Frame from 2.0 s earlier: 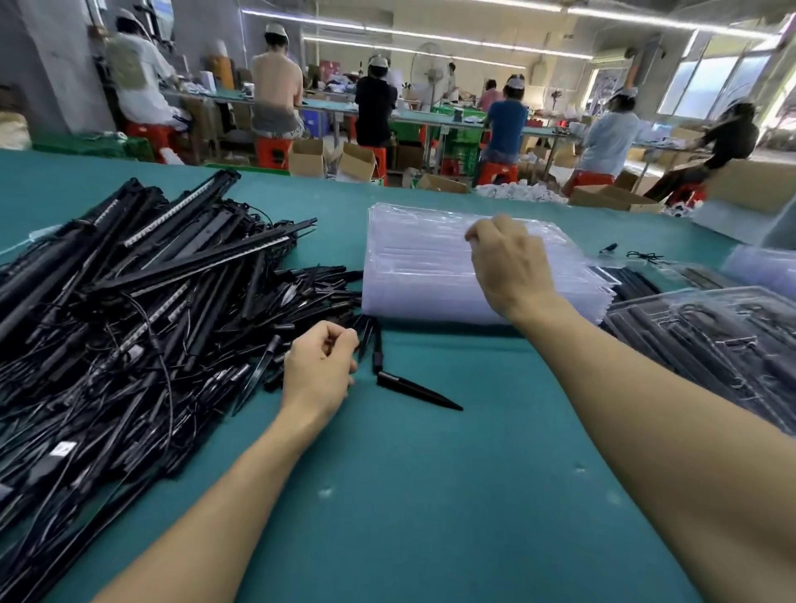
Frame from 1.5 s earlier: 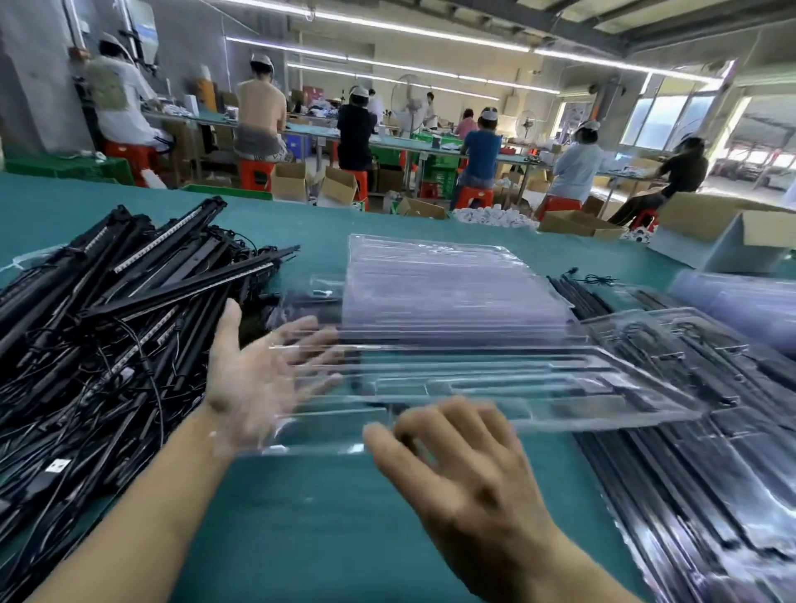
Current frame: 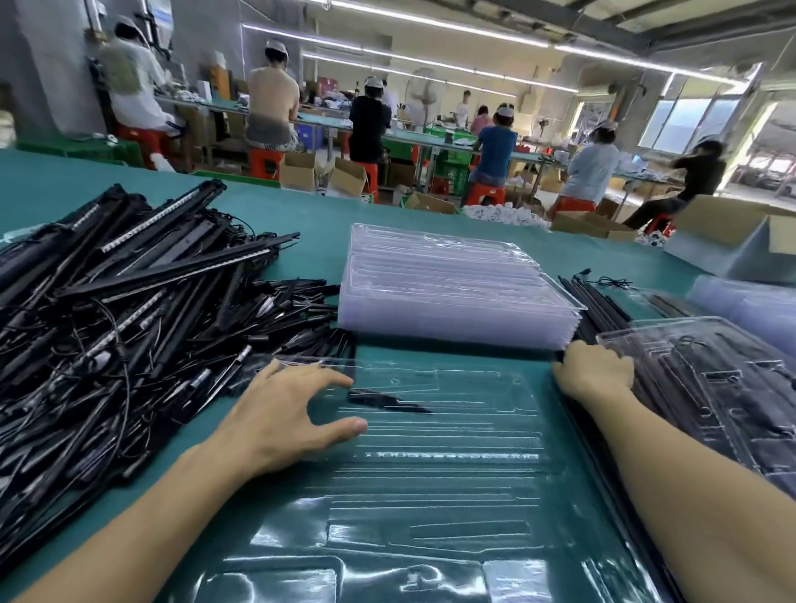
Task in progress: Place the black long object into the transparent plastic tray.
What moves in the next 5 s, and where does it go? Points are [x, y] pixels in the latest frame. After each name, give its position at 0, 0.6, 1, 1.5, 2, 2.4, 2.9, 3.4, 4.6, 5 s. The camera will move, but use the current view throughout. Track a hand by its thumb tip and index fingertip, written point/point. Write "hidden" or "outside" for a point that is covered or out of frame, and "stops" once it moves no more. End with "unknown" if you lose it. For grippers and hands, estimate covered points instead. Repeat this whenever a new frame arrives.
clear plastic clamshell tray: [417, 491] [405, 480] [414, 481] [402, 497] [402, 497] [402, 497] [402, 497] [399, 490] [395, 487] [402, 494]
long black rod: hidden [603, 475] [649, 451] [591, 299] [215, 271] [393, 419] [430, 454] [416, 479] [394, 492] [378, 513]
left hand: [366, 423]/[355, 379] [363, 452]/[359, 384] [362, 453]/[358, 389] [354, 372]/[353, 370] [275, 290]/[290, 320] [398, 409]/[405, 399] [335, 398]/[345, 395] [234, 385]/[249, 403] [269, 469]/[246, 390] [283, 434]/[252, 400]
right hand: [565, 364]/[575, 358] [584, 367]/[585, 358] [646, 308]/[647, 304] [649, 342]/[642, 333] [451, 439]/[440, 434] [585, 400]/[532, 385] [578, 437]/[577, 430] [565, 472]/[561, 462] [545, 482]/[539, 488] [468, 380]/[461, 379]

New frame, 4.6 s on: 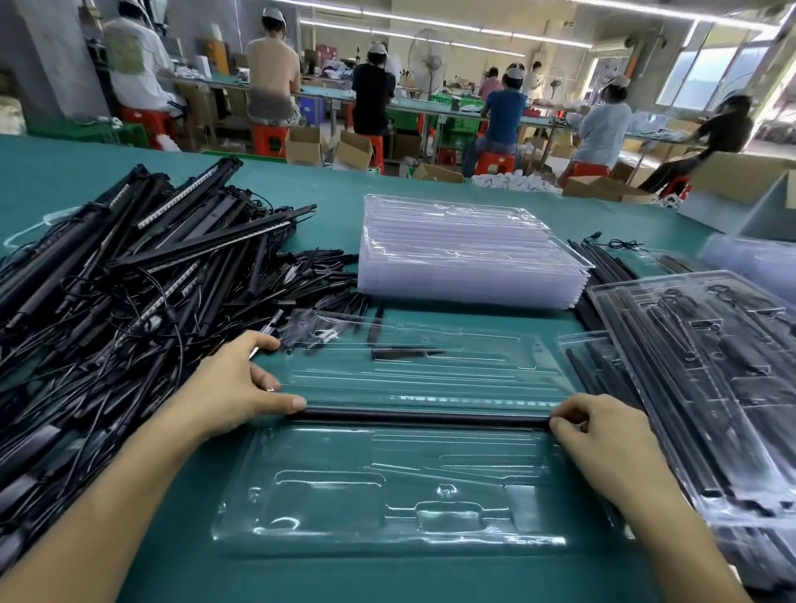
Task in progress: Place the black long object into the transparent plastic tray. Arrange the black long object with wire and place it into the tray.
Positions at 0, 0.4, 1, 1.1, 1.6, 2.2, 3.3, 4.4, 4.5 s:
clear plastic clamshell tray: [420, 423] [425, 429] [396, 434] [390, 437] [402, 393] [408, 392] stops
long black rod: [423, 418] [411, 391] stops
black pointed plastic stake: [376, 326] [376, 326] [391, 334] [397, 337] [427, 252] [477, 415] [473, 433] [480, 435] [480, 435]
black LED light bar assembly with cable: [211, 241] [211, 241] [211, 241] [211, 241] [211, 241] [211, 241] [211, 241] [338, 208] [397, 231]
left hand: [310, 410]/[282, 346] [321, 380]/[287, 356] [320, 377]/[284, 359] [321, 381]/[285, 363] [303, 345]/[274, 324] [292, 337]/[258, 303] [303, 338]/[285, 332] [312, 214]/[294, 209] [371, 233]/[351, 231]
right hand: [554, 419]/[549, 424] [483, 331]/[476, 332] [379, 311]/[394, 322] [388, 328]/[399, 323] [437, 261]/[431, 242] [491, 420]/[470, 407] [483, 429]/[498, 436] [465, 402]/[473, 377] [442, 363]/[455, 310]

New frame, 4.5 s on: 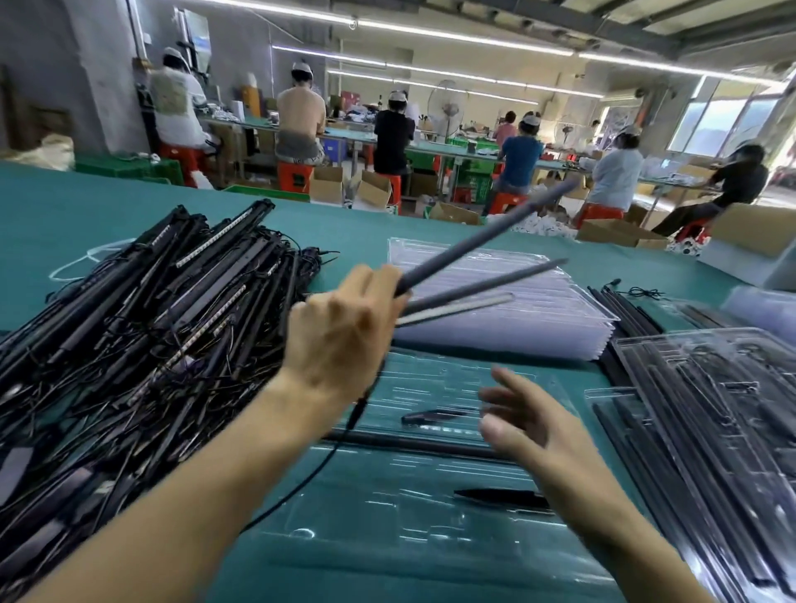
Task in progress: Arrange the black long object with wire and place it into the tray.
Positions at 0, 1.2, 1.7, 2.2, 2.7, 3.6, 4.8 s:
black LED light bar assembly with cable: [429, 288] [688, 362] [620, 375] [553, 387] [726, 327] [618, 429] [578, 431]
left hand: [406, 293]/[386, 287] [375, 253]/[356, 311] unknown
right hand: [476, 428]/[484, 368] [656, 322]/[656, 322] unknown

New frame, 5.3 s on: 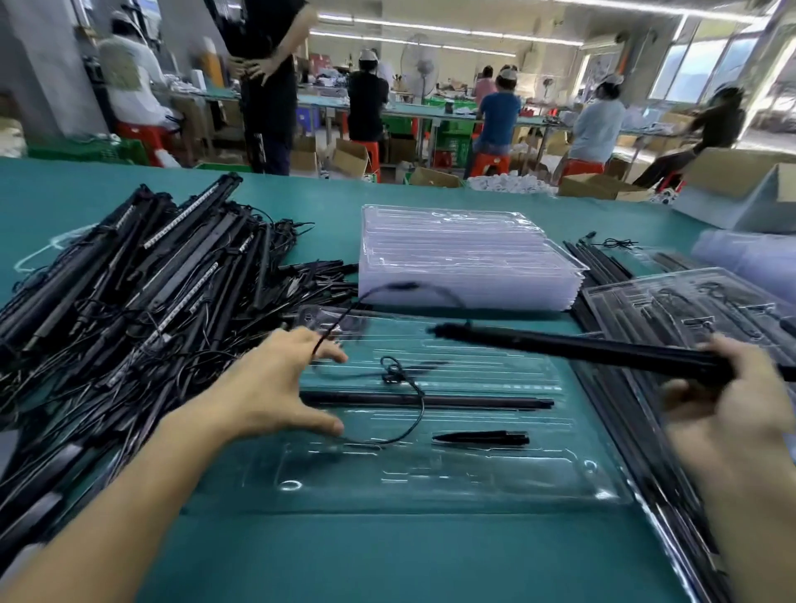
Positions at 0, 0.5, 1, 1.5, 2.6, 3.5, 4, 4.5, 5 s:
black LED light bar assembly with cable: [609, 353] [627, 350] [616, 357] [471, 398] [414, 424] [424, 421] stops
left hand: [347, 429]/[348, 365] [361, 446]/[325, 415] [302, 322]/[284, 343] [216, 339]/[225, 324] [337, 371]/[329, 396] [353, 422]/[354, 390] [352, 426]/[348, 403] [353, 422]/[351, 398] [355, 426]/[353, 397]
right hand: [703, 332]/[708, 348] [731, 348]/[735, 349] [701, 348]/[710, 365] [525, 372]/[523, 380] [501, 452]/[504, 455] [521, 451]/[516, 451] [517, 456]/[503, 454] [554, 422]/[539, 413] [470, 446]/[464, 445]

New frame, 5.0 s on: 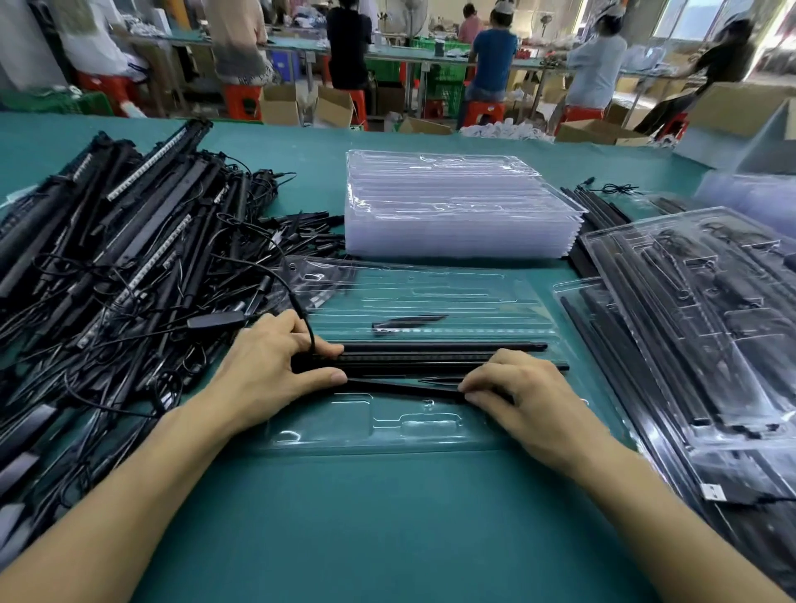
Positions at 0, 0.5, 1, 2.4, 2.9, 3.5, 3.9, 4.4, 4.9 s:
left hand: [345, 376]/[343, 349] [326, 381]/[320, 345] [329, 378]/[325, 354] [327, 375]/[324, 349] [369, 363]/[374, 280] [351, 221]/[317, 254] [312, 318]/[277, 349] [380, 363]/[386, 350] [382, 375]/[388, 347]
right hand: [465, 392]/[459, 392] [281, 331]/[304, 267] [537, 214]/[558, 223] [696, 190]/[687, 205] [465, 324]/[459, 336] [497, 353]/[501, 329] [463, 410]/[445, 379] [452, 419]/[430, 412] [434, 421]/[411, 408]

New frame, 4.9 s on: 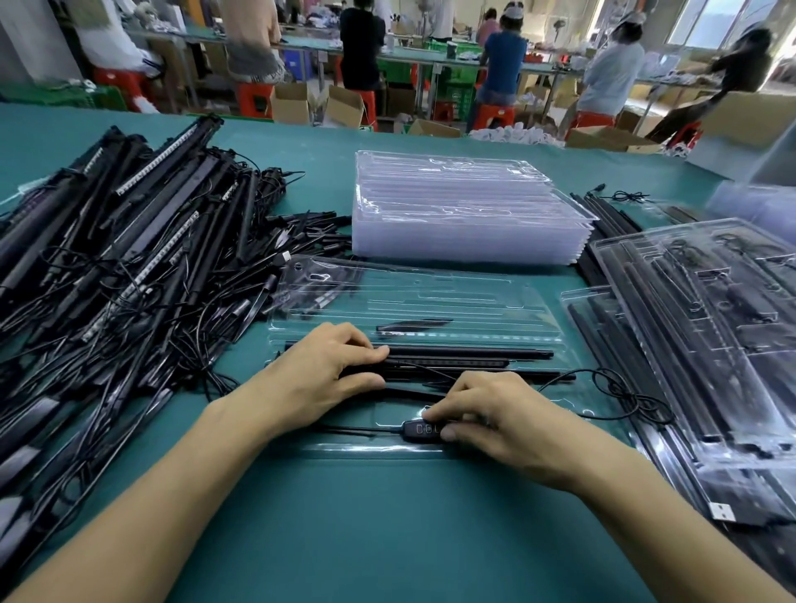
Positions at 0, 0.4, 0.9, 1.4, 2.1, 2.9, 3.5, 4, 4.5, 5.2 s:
left hand: [387, 380]/[393, 351] [402, 386]/[402, 351] [404, 419]/[407, 383] [463, 422]/[462, 376] [461, 421]/[461, 374] [460, 421]/[470, 373] [474, 427]/[524, 421] [485, 420]/[529, 422] [479, 417]/[518, 404] [491, 420]/[508, 386]
right hand: [438, 428]/[415, 414] [432, 426]/[413, 411] [540, 429]/[511, 403] [522, 433]/[510, 430] [606, 409]/[589, 376] [542, 424]/[540, 394] [576, 356]/[552, 320] [547, 386]/[543, 345] [556, 405]/[566, 368] [551, 427]/[541, 415]

